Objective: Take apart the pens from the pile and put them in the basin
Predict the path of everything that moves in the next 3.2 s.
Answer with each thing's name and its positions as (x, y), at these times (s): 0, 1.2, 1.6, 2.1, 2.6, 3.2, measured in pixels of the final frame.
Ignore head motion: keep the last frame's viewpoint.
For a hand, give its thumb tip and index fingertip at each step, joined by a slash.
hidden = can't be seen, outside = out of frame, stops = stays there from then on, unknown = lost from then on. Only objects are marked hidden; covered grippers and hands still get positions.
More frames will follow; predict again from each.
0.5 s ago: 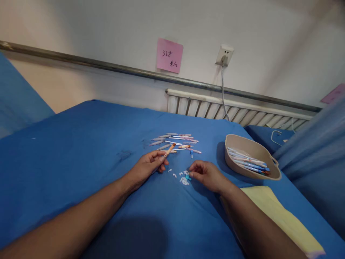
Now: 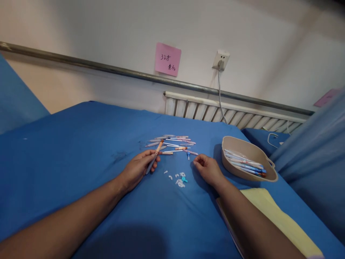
white and orange pen: (156, 155) (168, 163) (169, 164) (170, 166) stops
small blue and white pen clicker: (188, 154) (185, 154) (182, 158) (182, 159) stops
left hand: (159, 154)/(162, 154) (167, 168)/(169, 168) (167, 169)/(169, 171) stops
right hand: (195, 162)/(195, 164) (189, 153)/(188, 150) (186, 157)/(184, 153) (184, 158)/(184, 154) (185, 159)/(184, 154) (184, 161)/(182, 157)

